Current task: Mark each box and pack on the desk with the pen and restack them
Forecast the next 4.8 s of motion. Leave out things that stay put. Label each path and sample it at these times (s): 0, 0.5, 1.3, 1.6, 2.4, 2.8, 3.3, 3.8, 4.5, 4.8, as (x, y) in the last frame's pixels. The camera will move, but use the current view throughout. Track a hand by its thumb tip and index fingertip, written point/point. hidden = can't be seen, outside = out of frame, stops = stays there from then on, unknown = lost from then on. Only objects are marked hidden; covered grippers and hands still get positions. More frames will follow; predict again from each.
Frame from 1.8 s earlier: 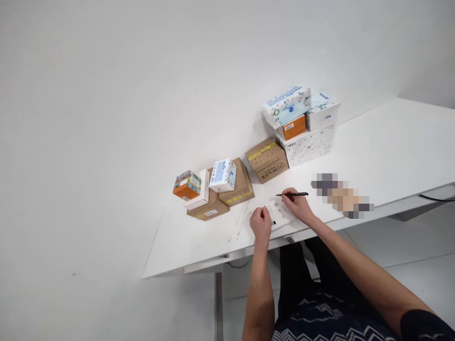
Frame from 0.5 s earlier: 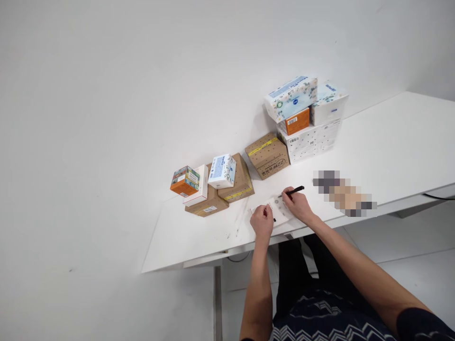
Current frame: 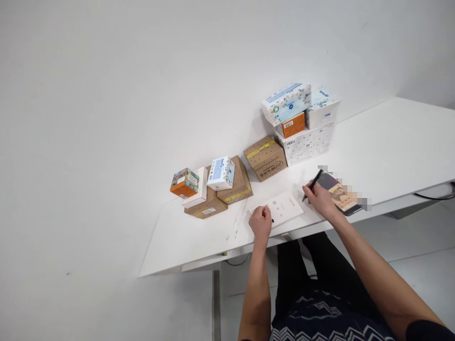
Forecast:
black pen: (313, 185) (298, 193) stops
smartphone with picture case: (340, 193) (340, 193) (339, 198) (331, 202) (288, 229) (287, 229) (287, 229) (321, 204) (341, 195) (344, 200)
left hand: (266, 207)/(268, 216) (266, 207)/(267, 217) (266, 207)/(268, 217) (265, 207)/(267, 217) (256, 206)/(260, 214) (250, 207)/(255, 211) (250, 206)/(255, 211) (249, 206)/(255, 211) (246, 207)/(251, 211) (240, 216)/(243, 216)
right hand: (304, 187)/(305, 191) (301, 196)/(304, 194) (324, 200)/(330, 190) (331, 193)/(323, 192) (291, 215)/(274, 219) (290, 216)/(272, 219) (289, 217)/(272, 219) (324, 195)/(311, 193) (326, 198)/(333, 188) (307, 206)/(308, 202)

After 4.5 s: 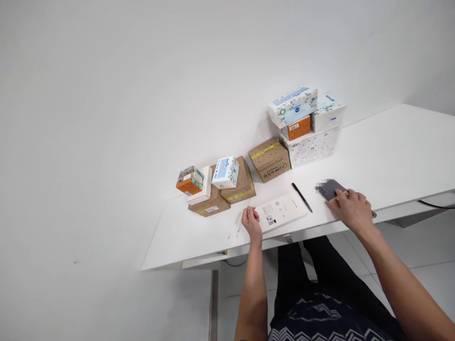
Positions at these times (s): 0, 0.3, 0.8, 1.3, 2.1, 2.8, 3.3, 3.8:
flat white box: (280, 212) (280, 212) (276, 211) (273, 185) (262, 148) stops
small blue and white tissue pack: (225, 172) (225, 172) (225, 172) (225, 172) (225, 172) (227, 175) (269, 217) (261, 213)
left hand: (249, 206)/(254, 210) (243, 214)/(245, 215) (257, 222)/(253, 218) (259, 203)/(258, 201) (251, 166)/(250, 163) (231, 183)/(216, 179) (267, 238)/(254, 224) (259, 228)/(248, 216)
right hand: (329, 201)/(337, 192) (310, 208)/(311, 204) (300, 212)/(300, 206) (308, 206)/(304, 208) (307, 211)/(305, 217) stops

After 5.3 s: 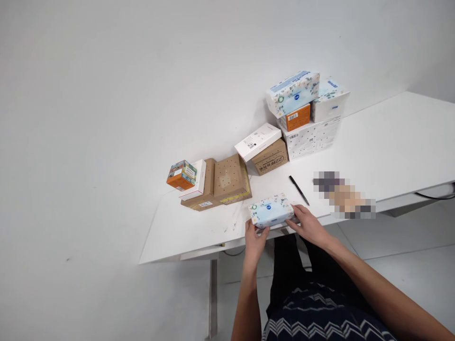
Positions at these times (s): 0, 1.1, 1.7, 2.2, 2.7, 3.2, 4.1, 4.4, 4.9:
black pen: (299, 190) (299, 190) (299, 188) (299, 191) (302, 191) (302, 191) (295, 166) (278, 175) (290, 179)
small blue and white tissue pack: (271, 211) (266, 214) (273, 204) (275, 201) (264, 208) (271, 198) (267, 196) (265, 199) (266, 201)
left hand: (267, 227)/(260, 216) (261, 227)/(244, 216) (276, 226)/(252, 206) (280, 219)/(261, 200) (264, 215)/(241, 197) (277, 200)/(266, 182) (260, 198)/(252, 185) (259, 198)/(252, 186) (276, 208)/(255, 195)
right hand: (288, 219)/(284, 205) (283, 224)/(284, 225) (300, 193)/(300, 185) (301, 195)/(299, 190) (303, 194)/(300, 190) (303, 194)/(301, 189) (280, 168)/(275, 170) (265, 176)/(265, 181) (276, 178)/(276, 183)

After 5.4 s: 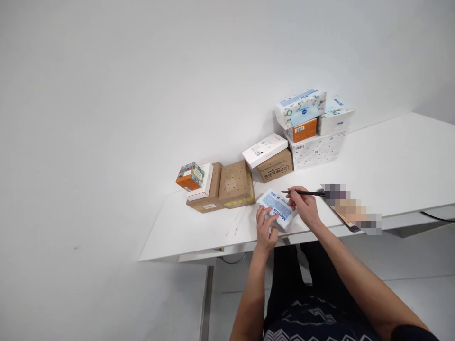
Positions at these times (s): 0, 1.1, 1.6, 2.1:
black pen: (304, 192) (297, 196) (314, 190) (299, 197)
left hand: (272, 226)/(278, 217) (279, 215)/(282, 209) stops
right hand: (291, 190)/(288, 191) (287, 195)/(286, 201) (304, 187)/(301, 194) (305, 201)/(308, 197)

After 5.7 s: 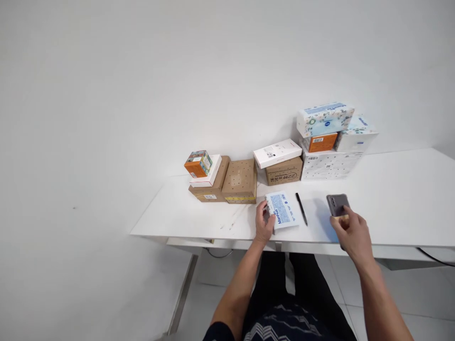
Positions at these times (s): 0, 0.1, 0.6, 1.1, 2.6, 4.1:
smartphone with picture case: (342, 214) (344, 215) (349, 227) stops
small blue and white tissue pack: (282, 211) (282, 211) (282, 210) (275, 197) (281, 184) (281, 184)
dotted brown cardboard box with yellow tape: (240, 181) (240, 181) (240, 181) (240, 180) (262, 219) (265, 216)
left hand: (274, 215)/(267, 202) (273, 215)/(267, 202) (265, 211)/(261, 201) (253, 192)/(241, 183) (227, 209)/(226, 204) (239, 209)/(229, 198)
right hand: (333, 217)/(340, 207) (334, 219)/(342, 209) (280, 233)/(285, 213) (287, 205)/(280, 199) (283, 225)/(288, 208) (291, 216)/(295, 202)

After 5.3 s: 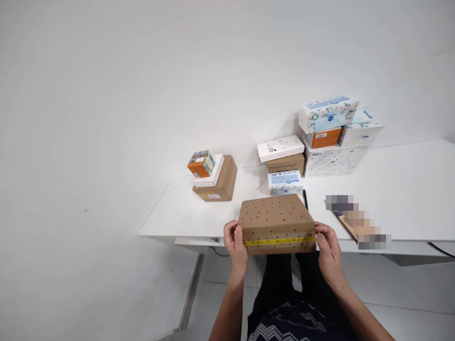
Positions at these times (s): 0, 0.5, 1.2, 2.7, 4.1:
black pen: (305, 200) (305, 200) (305, 200) (313, 204) (276, 175)
dotted brown cardboard box with yellow tape: (276, 224) (275, 220) (275, 219) (283, 209) (280, 206)
left hand: (237, 228)/(237, 225) (244, 231)/(241, 226) (244, 230)/(241, 224) (311, 231)/(304, 216) (293, 214)/(292, 223)
right hand: (318, 233)/(314, 231) (309, 231)/(307, 227) (309, 229)/(306, 225) (311, 210)/(315, 217) (272, 183)/(273, 188)

